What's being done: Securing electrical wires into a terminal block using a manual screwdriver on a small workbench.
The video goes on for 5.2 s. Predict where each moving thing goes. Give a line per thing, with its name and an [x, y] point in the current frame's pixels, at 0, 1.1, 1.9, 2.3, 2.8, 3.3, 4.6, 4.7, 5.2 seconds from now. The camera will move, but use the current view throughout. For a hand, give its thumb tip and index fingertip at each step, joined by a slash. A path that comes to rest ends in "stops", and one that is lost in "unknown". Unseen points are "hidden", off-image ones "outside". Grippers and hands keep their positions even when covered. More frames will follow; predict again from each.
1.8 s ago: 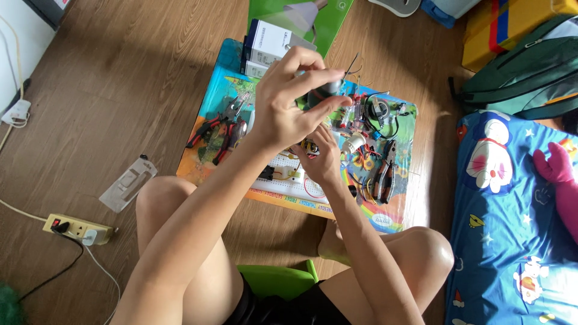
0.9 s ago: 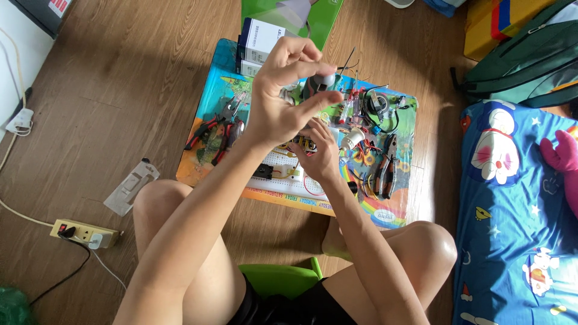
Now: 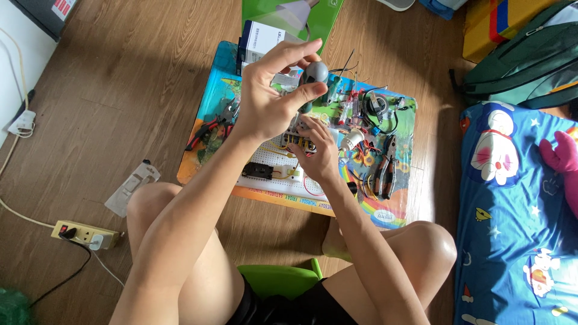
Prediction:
green and grey screwdriver: [312, 81] [319, 81] [318, 84] [317, 84] [319, 85] [324, 89] [321, 87] [320, 88] [326, 87]
left hand: [326, 86]/[320, 42] [333, 85]/[322, 44] [331, 94]/[324, 60] [331, 95]/[321, 67] [332, 96]/[329, 60] [339, 102]/[337, 65] [340, 101]/[333, 49] [339, 103]/[336, 51] [347, 100]/[349, 83]

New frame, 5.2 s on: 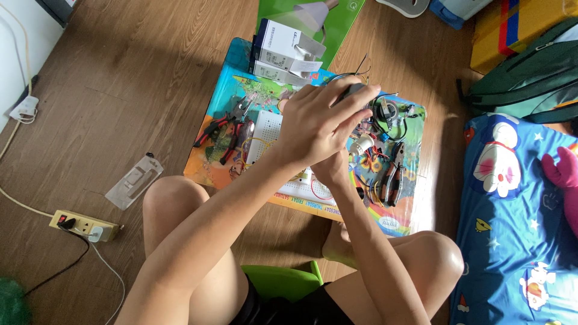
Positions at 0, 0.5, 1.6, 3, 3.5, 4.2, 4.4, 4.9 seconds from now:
green and grey screwdriver: [350, 93] [345, 96] [278, 58] [265, 150] stops
left hand: [371, 107]/[376, 91] [368, 108]/[373, 90] [300, 68]/[301, 66] [260, 166]/[253, 162] [264, 163]/[255, 157] [263, 162]/[253, 161] stops
right hand: [306, 147]/[312, 132] [306, 144]/[311, 137] [307, 166]/[313, 148] [289, 204]/[305, 179] [278, 216]/[300, 177] [281, 209]/[299, 177] [285, 208]/[303, 178] [319, 163]/[333, 136]

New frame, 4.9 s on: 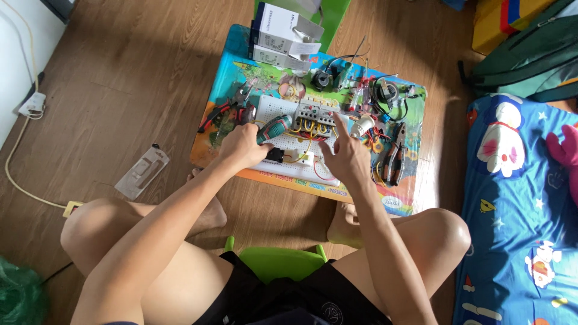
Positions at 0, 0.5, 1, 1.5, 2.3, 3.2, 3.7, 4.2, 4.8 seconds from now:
right hand: [322, 143]/[334, 115] [317, 138]/[333, 109] [317, 139]/[331, 112] [316, 137]/[328, 117] [319, 136]/[327, 114] [293, 179]/[294, 164] [272, 190]/[283, 167] stops

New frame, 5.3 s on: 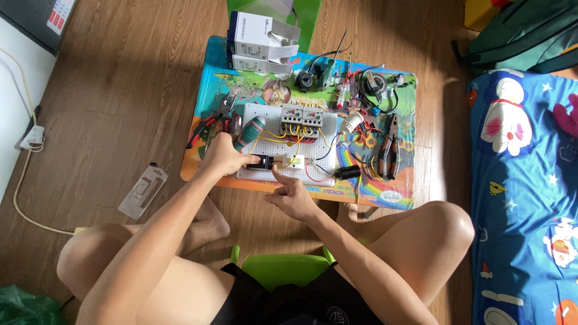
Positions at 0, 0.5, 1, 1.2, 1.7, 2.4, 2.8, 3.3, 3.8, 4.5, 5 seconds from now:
green and grey screwdriver: [244, 139] [260, 148] [318, 124] [303, 75] [313, 82] [309, 87] [291, 85] [287, 85] [290, 87] [298, 84] [295, 84]
left hand: [256, 162]/[241, 158] [259, 161]/[253, 160] [276, 155]/[275, 138] [268, 141]/[265, 124] [273, 134]/[267, 123] [272, 129]/[260, 125] [280, 126]/[285, 94] [289, 124]/[291, 112] stops
right hand: [267, 200]/[273, 170] [272, 177]/[272, 164] [321, 125]/[328, 110] [301, 75]/[325, 37] [313, 75]/[336, 49] [307, 85]/[327, 59] [293, 85]/[303, 48] [296, 82]/[292, 58] [277, 97]/[284, 66] [287, 93]/[295, 58] [294, 81]/[295, 59]

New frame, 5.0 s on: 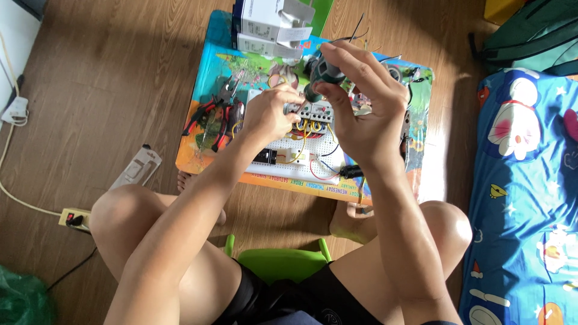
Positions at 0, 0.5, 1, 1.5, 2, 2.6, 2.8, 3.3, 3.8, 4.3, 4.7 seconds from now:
green and grey screwdriver: [319, 79] [342, 84] [338, 81] [349, 76] [328, 83] [350, 81] [350, 80] [330, 87] [338, 82] [350, 83] [353, 83]
left hand: [298, 117]/[302, 103] [293, 114]/[301, 102] [299, 118]/[302, 103] [298, 117]/[302, 104] [304, 116]/[304, 102] [302, 118]/[302, 103] [303, 118]/[301, 104] [303, 116]/[308, 102] [303, 116]/[314, 101] [315, 119]/[320, 95] [313, 118]/[319, 97]
right hand: [319, 76]/[323, 50] [342, 82]/[360, 40] [342, 75]/[354, 40] [365, 65]/[377, 32] [321, 81]/[331, 56] [352, 76]/[370, 42] [352, 75]/[368, 41] [332, 88]/[328, 62] [336, 72]/[350, 49] [358, 73]/[358, 55] [372, 64]/[377, 42]

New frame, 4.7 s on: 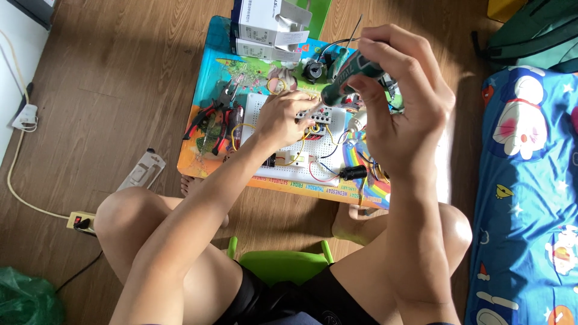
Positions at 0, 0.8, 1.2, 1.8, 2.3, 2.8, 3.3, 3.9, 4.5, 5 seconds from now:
green and grey screwdriver: [340, 87] [347, 84] [345, 86] [342, 90] [344, 88] [362, 89] [367, 84] [346, 91] [339, 91] [363, 89]
right hand: [358, 68]/[362, 46] [359, 68]/[357, 49] [357, 70]/[355, 53] [341, 76]/[355, 54] [332, 76]/[357, 57] [358, 73]/[382, 49] [368, 67]/[390, 43] [344, 91]/[350, 65] [334, 80]/[355, 59] [362, 76]/[385, 52]

